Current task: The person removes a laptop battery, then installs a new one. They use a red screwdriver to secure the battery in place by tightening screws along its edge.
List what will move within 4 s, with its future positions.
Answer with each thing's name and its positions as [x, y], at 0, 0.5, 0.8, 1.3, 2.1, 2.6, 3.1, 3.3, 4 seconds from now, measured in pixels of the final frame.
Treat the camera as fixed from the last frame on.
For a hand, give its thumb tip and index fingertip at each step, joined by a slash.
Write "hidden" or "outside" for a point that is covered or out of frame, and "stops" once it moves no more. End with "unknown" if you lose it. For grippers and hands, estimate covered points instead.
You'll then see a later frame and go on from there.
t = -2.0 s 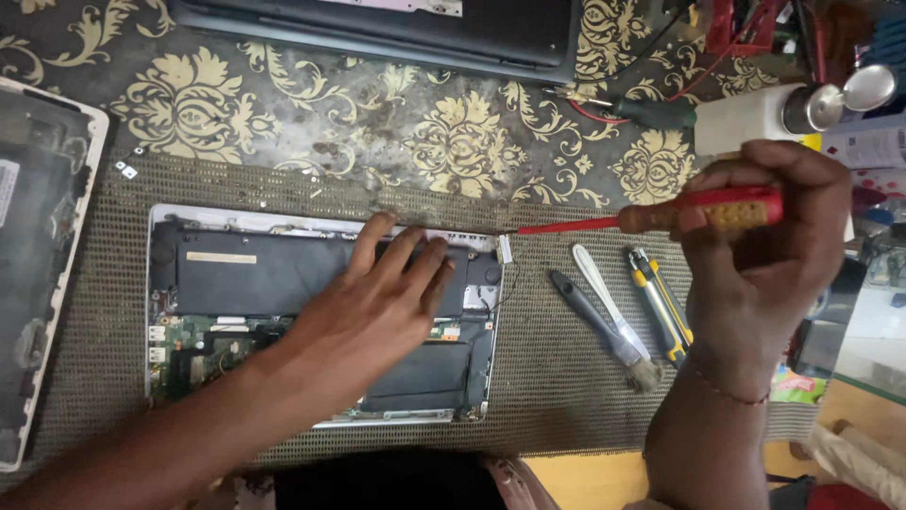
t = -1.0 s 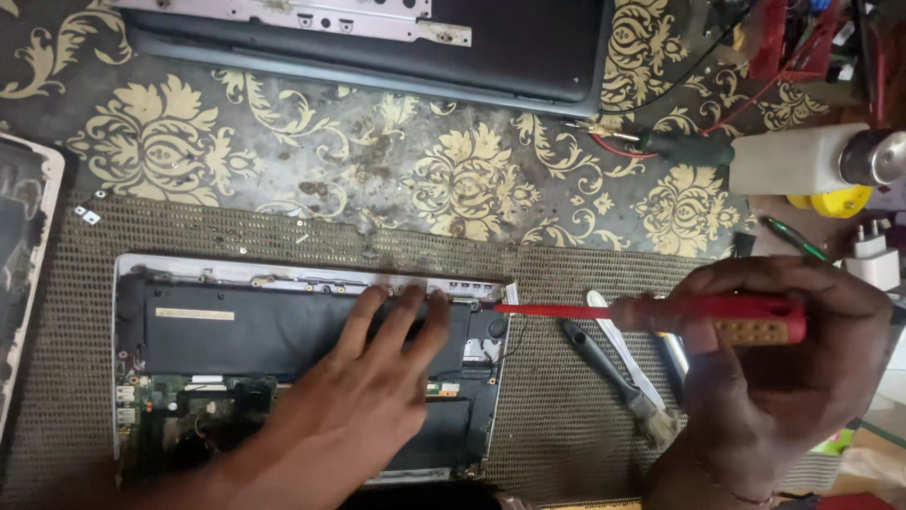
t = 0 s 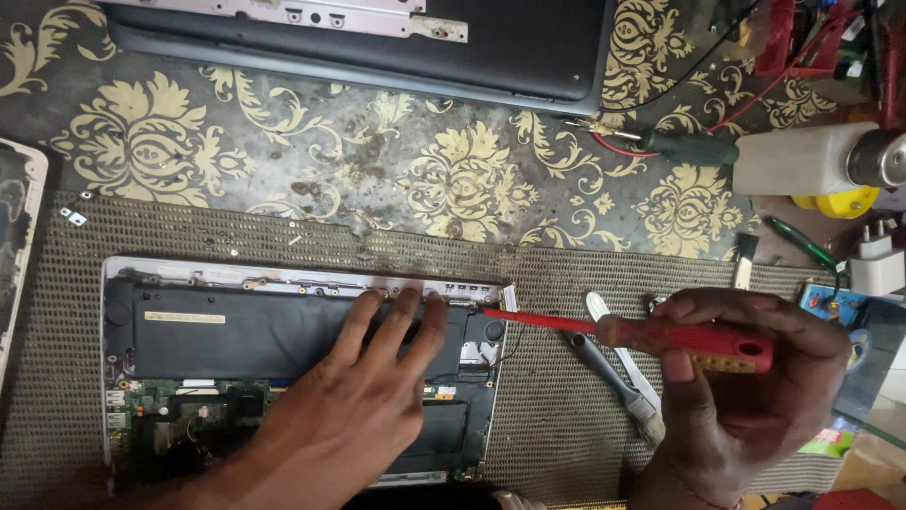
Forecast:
red screwdriver: [630, 333] [629, 337] [630, 338] [630, 338] [663, 326] [652, 377] [610, 387] [603, 387] [588, 381]
left hand: [416, 400]/[407, 372] [413, 399]/[403, 377] [416, 398]/[407, 371] [416, 399]/[403, 377] [425, 387]/[453, 330] [414, 390]/[454, 328] [420, 379]/[452, 327] [412, 387]/[452, 325] [409, 389]/[451, 331]
right hand: [677, 350]/[755, 319] [681, 354]/[760, 324] [678, 358]/[767, 327] [679, 363]/[774, 330] [710, 340]/[747, 356] [661, 406]/[687, 442] [626, 419]/[659, 440] [620, 421]/[656, 442] [620, 408]/[644, 414]

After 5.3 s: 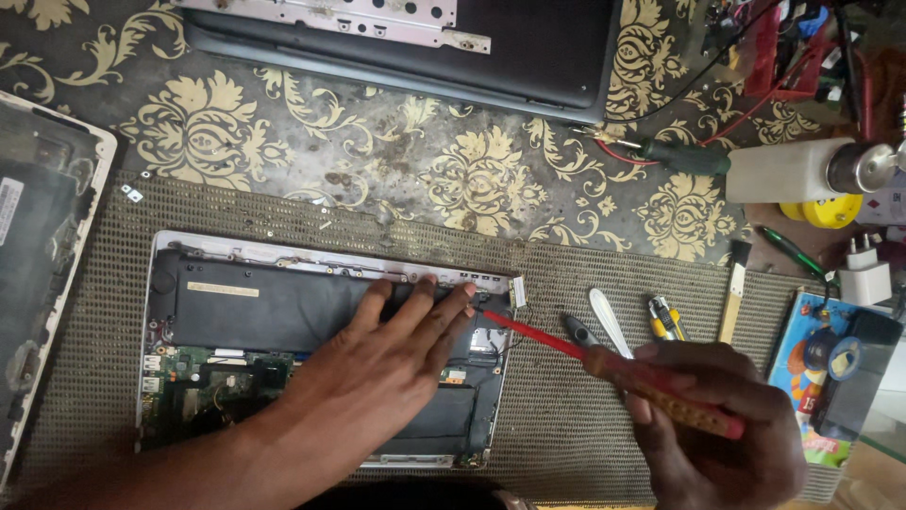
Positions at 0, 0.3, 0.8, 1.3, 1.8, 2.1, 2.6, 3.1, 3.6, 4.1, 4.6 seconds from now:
red screwdriver: [610, 366] [606, 362] [608, 362] [609, 356] [593, 328] [595, 320] [610, 327] [614, 330] [612, 336] [626, 347] [611, 354]
right hand: [636, 399]/[683, 393] [634, 390]/[677, 381] [638, 391]/[677, 381] [639, 380]/[680, 370] [635, 329]/[642, 299] [647, 317]/[653, 291] [675, 328]/[675, 306] [686, 330]/[683, 310] [686, 334]/[678, 315] [705, 352]/[699, 328] [673, 373]/[685, 345]

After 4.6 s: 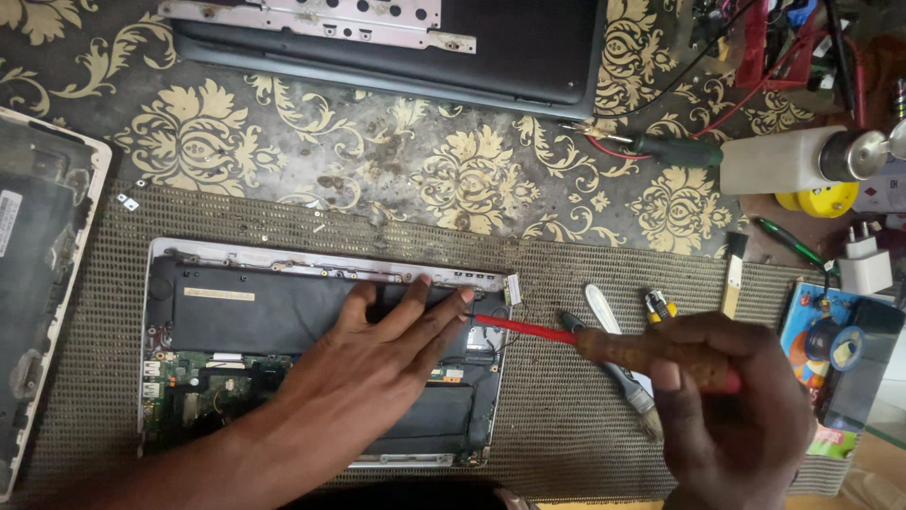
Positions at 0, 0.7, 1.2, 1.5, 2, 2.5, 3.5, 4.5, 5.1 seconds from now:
red screwdriver: [603, 347] [602, 352] [624, 347] [609, 337] [595, 334] [581, 332] [537, 352] [531, 343] [525, 378]
left hand: [406, 362]/[457, 312] [405, 360]/[455, 312] [401, 360]/[454, 308] [413, 360]/[453, 310] [413, 362]/[455, 309] [414, 360]/[454, 307] [379, 352]/[456, 310] [407, 366]/[444, 321] [402, 361]/[441, 320]
right hand: [664, 363]/[676, 336] [665, 370]/[674, 345] [688, 361]/[703, 334] [655, 348]/[680, 322] [638, 348]/[658, 314] [620, 347]/[636, 320] [511, 405]/[527, 338] [552, 375]/[541, 336] [513, 399]/[578, 405]

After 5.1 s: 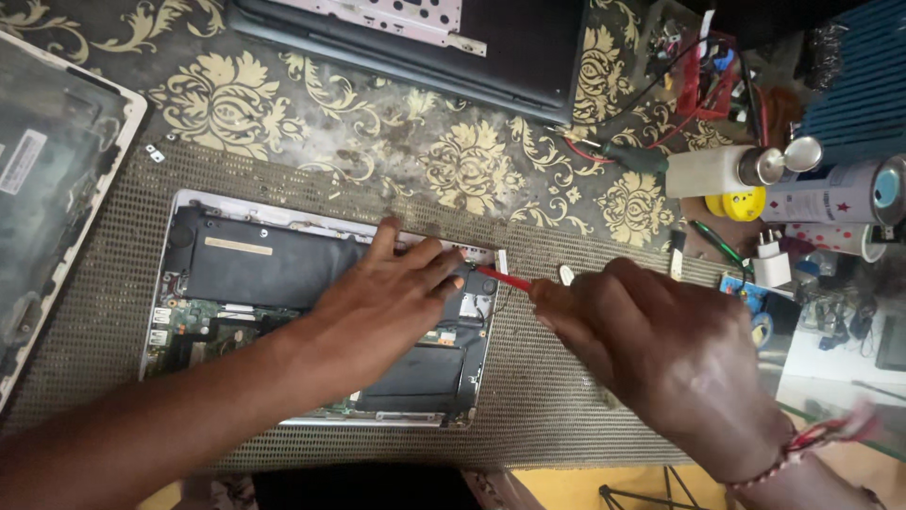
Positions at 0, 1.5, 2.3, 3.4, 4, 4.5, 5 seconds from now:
red screwdriver: [546, 295] [567, 267] [566, 269] [552, 280] [547, 302] stops
left hand: [413, 318]/[450, 282] [416, 317]/[450, 281] [398, 328]/[460, 272] [405, 332]/[455, 280] [401, 324]/[461, 286] [411, 315]/[466, 287] [394, 332]/[449, 292]
right hand: [537, 311]/[588, 313] [561, 295]/[558, 255] [564, 297]/[562, 260] [572, 301]/[546, 274] [545, 294]/[583, 298] [572, 309]/[557, 298] [584, 326]/[551, 311]

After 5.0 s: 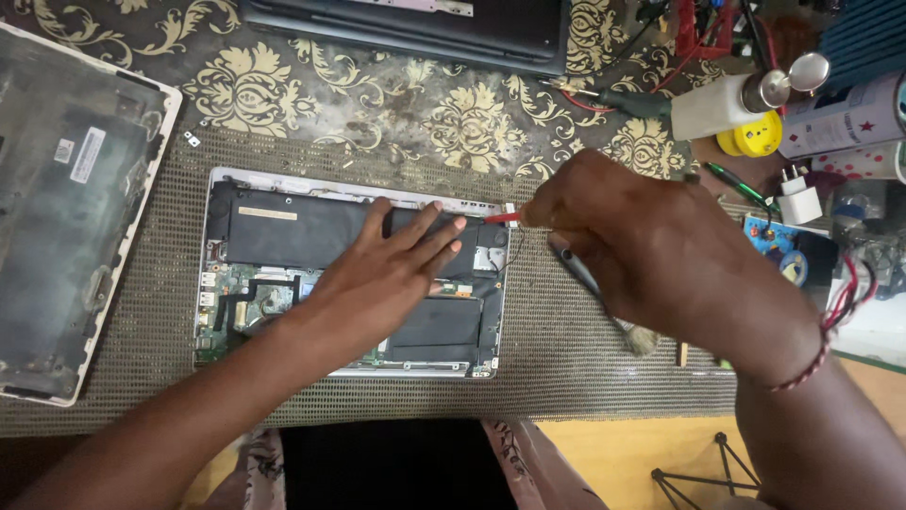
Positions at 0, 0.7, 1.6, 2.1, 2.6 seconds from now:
red screwdriver: [529, 215] [536, 210] [648, 216] [695, 218] [605, 218]
left hand: [408, 286]/[455, 243] [402, 276]/[454, 243] [444, 286]/[455, 280] [457, 271]/[502, 234] [484, 220]/[537, 216]
right hand: [567, 231]/[533, 219] [547, 221]/[548, 205] [587, 225]/[577, 209] [715, 237]/[723, 225] [618, 255]/[632, 233]

